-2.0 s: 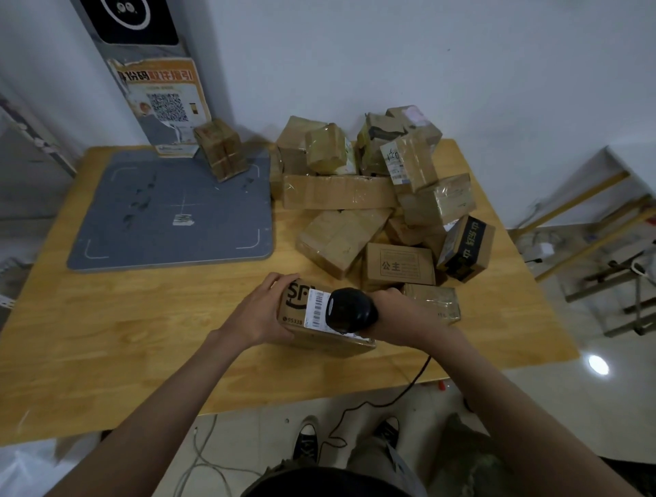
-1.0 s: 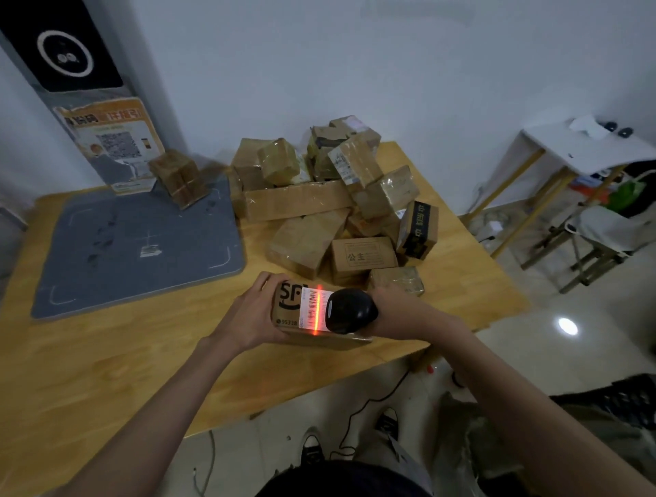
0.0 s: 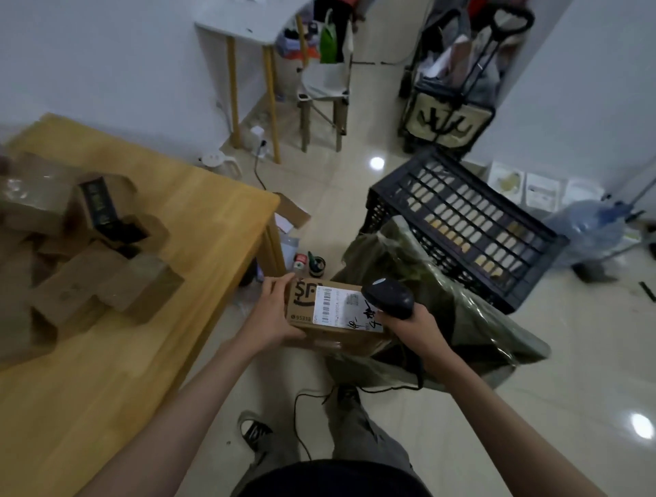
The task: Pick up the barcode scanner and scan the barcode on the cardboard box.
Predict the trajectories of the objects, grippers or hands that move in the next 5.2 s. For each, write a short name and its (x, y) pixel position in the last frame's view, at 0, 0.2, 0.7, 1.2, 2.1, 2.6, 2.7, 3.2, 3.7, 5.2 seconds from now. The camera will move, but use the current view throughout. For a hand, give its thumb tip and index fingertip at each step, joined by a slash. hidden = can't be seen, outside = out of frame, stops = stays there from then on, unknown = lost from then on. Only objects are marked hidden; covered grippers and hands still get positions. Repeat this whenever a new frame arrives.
black barcode scanner: (390, 300) (419, 309) (436, 323) (399, 283) (129, 252) (135, 195) (131, 187) (128, 186) (115, 207) outside
SF-printed cardboard box: (336, 313) (369, 312) (405, 325) hidden hidden hidden hidden hidden hidden hidden
cardboard box with black tape: (106, 208) (106, 208) (106, 208) (106, 208) (106, 208) (106, 208) (106, 208) (110, 209) (82, 218) outside
left hand: (310, 337)/(294, 273) (350, 330)/(331, 277) (386, 347)/(388, 318) (336, 310)/(332, 281) (78, 322)/(68, 299) (79, 242)/(57, 223) (84, 231)/(58, 215) (106, 214)/(88, 207) (92, 227)/(63, 225) outside
right hand: (377, 316)/(383, 306) (406, 322)/(415, 310) (430, 336)/(434, 338) (384, 289)/(383, 292) (91, 253)/(110, 265) (114, 205)/(117, 204) (113, 196)/(113, 195) (112, 197)/(111, 197) (94, 220)/(95, 219) outside

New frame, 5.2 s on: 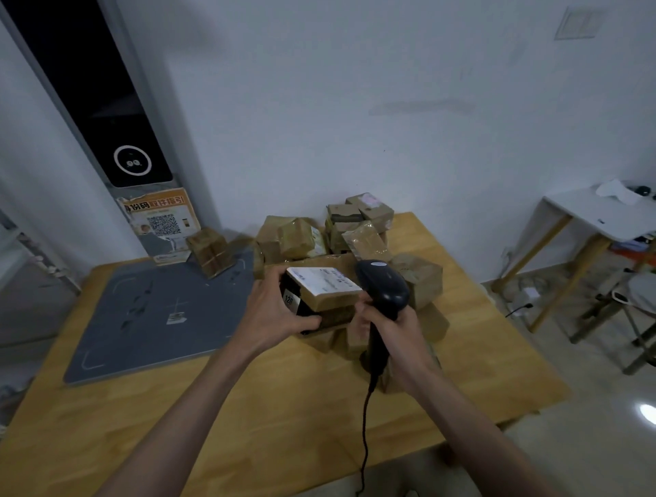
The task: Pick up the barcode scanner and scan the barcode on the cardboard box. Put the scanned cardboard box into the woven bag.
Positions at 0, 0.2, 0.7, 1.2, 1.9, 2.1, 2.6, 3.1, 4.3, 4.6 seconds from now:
black barcode scanner: (382, 302) (380, 293) (351, 286) (342, 297) (470, 356) (548, 432) outside outside outside (560, 418)
cardboard box with black tape: (322, 293) (321, 286) (303, 277) (303, 278) (409, 342) (487, 403) outside outside outside hidden
left hand: (323, 319)/(295, 272) (312, 326)/(295, 266) (280, 314)/(280, 256) (277, 311)/(283, 253) (379, 370)/(391, 305) (443, 419)/(462, 345) outside outside (563, 486)/(551, 450) (451, 406)/(447, 372)
right hand: (359, 310)/(356, 303) (363, 305)/(363, 312) (353, 306)/(345, 281) (340, 310)/(333, 279) (444, 358)/(447, 346) (518, 430)/(524, 416) outside outside outside (535, 412)/(532, 414)

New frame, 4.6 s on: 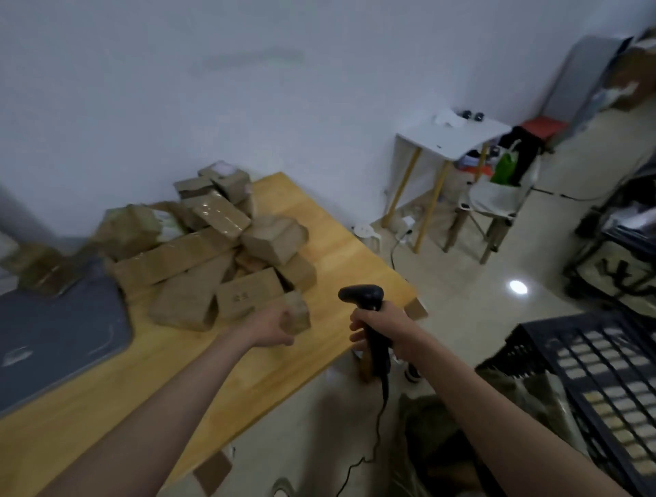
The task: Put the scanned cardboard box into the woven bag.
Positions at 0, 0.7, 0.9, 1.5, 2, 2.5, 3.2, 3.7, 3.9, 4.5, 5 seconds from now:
black barcode scanner: (370, 316) (301, 293) (303, 288) (312, 292) (263, 247) (233, 230) (198, 221) (168, 242) (163, 241) (196, 214) (280, 267)
taped cardboard box with 220 label: (290, 314) (290, 314) (284, 316) (281, 324) (222, 277) (196, 261) (166, 251) (151, 252) (147, 251) (172, 249) (249, 276)
left hand: (296, 338)/(295, 310) (240, 323)/(233, 314) (254, 314)/(240, 309) (261, 310)/(259, 312) (203, 273)/(178, 272) (182, 272)/(148, 246) (153, 267)/(121, 222) (140, 272)/(115, 224) (137, 271)/(109, 222) (152, 273)/(124, 223) (221, 292)/(207, 244)
right hand: (352, 318)/(353, 320) (286, 295)/(288, 296) (292, 292)/(294, 293) (299, 295)/(299, 295) (238, 253)/(245, 249) (211, 233)/(214, 228) (195, 244)/(197, 235) (178, 256)/(160, 233) (172, 254)/(153, 229) (200, 235)/(192, 222) (264, 280)/(266, 260)

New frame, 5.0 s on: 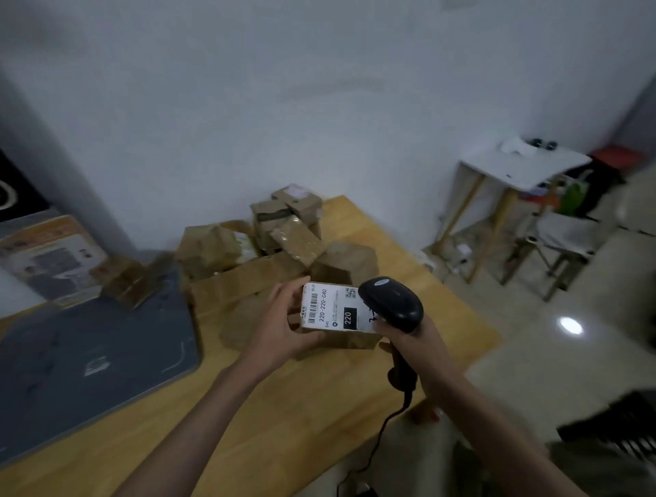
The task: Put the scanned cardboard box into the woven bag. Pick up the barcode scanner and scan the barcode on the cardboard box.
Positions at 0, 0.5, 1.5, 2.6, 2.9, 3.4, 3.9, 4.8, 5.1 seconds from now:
black barcode scanner: (394, 313) (548, 464) outside (448, 332) (372, 277) (324, 215) (319, 214) (310, 221) (293, 248)
taped cardboard box with 220 label: (339, 313) (481, 423) outside hidden hidden hidden hidden hidden hidden
taped cardboard box with handwritten label: (297, 241) (297, 241) (297, 241) (297, 241) (297, 241) (297, 241) (296, 234) (274, 236) (252, 262)
left hand: (325, 334)/(312, 280) (456, 426)/(454, 382) outside (352, 354)/(344, 316) (282, 313)/(278, 282) (261, 268)/(254, 257) (287, 247)/(285, 248) (267, 222)/(258, 232) (231, 251)/(236, 251)
right hand: (374, 325)/(378, 304) (517, 466)/(527, 446) outside (428, 339)/(430, 335) (355, 288)/(358, 288) (310, 223)/(311, 224) (309, 221)/(312, 222) (293, 219)/(294, 218) (274, 243)/(276, 242)

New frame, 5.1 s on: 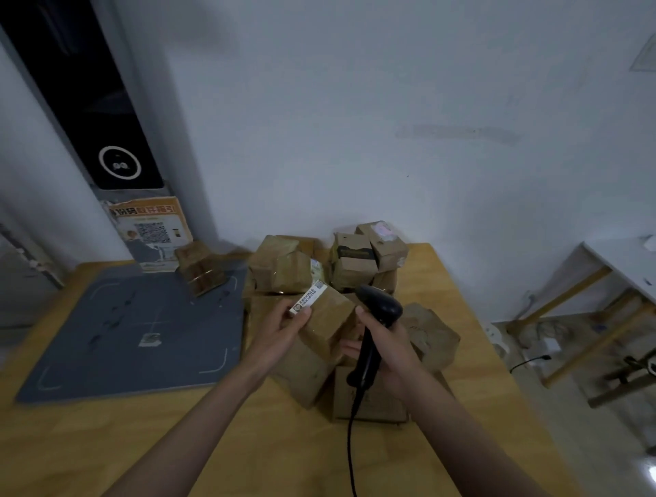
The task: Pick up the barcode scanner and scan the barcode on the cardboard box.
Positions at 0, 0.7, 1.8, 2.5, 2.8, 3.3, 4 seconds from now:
black barcode scanner: (375, 322) (366, 400) (420, 388) (386, 393) (382, 388) (379, 365) (500, 419)
taped cardboard box with handwritten label: (325, 318) (314, 362) (344, 339) (333, 352) (331, 345) (332, 323) (426, 383)
left hand: (308, 304)/(313, 303) (322, 414)/(301, 378) (323, 390)/(325, 317) (308, 394)/(323, 322) (316, 382)/(323, 314) (311, 353)/(326, 291) (396, 410)/(420, 353)
right hand: (356, 309)/(358, 307) (337, 392)/(342, 373) (406, 425)/(412, 401) (392, 424)/(387, 390) (385, 412)/(383, 383) (384, 381)/(385, 363) (478, 442)/(479, 420)

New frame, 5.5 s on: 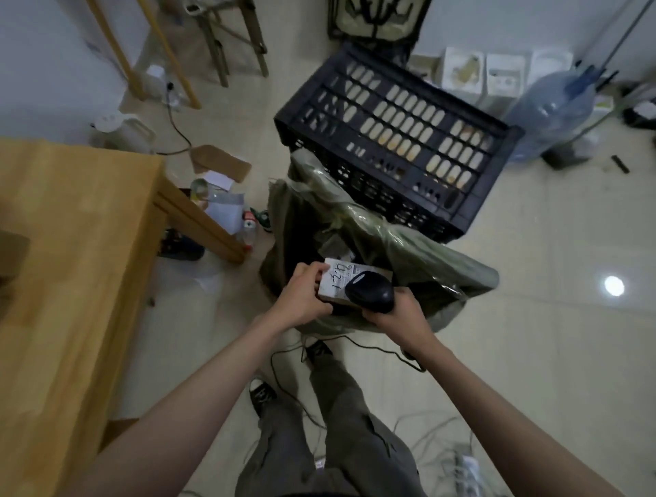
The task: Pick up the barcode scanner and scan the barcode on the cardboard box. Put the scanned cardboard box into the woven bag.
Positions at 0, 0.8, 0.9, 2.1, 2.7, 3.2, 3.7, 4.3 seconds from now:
black barcode scanner: (371, 293) (395, 295) (395, 294) (321, 350) (330, 357) (333, 346) (208, 274) outside
taped cardboard box with handwritten label: (351, 284) (386, 282) (383, 282) hidden hidden hidden hidden hidden
green woven bag: (364, 256) (364, 256) (364, 256) (366, 265) (347, 285) (331, 295) (319, 292) (319, 292)
left hand: (332, 311)/(327, 269) (376, 312)/(380, 288) (373, 311)/(376, 287) (268, 326)/(288, 308) (229, 336)/(234, 330) (201, 358)/(204, 350) (125, 364)/(124, 338) outside
right hand: (359, 312)/(374, 313) (389, 308)/(398, 309) (387, 306)/(397, 308) (320, 366)/(326, 357) (320, 377)/(327, 371) (315, 370)/(326, 365) (188, 292)/(198, 292) outside

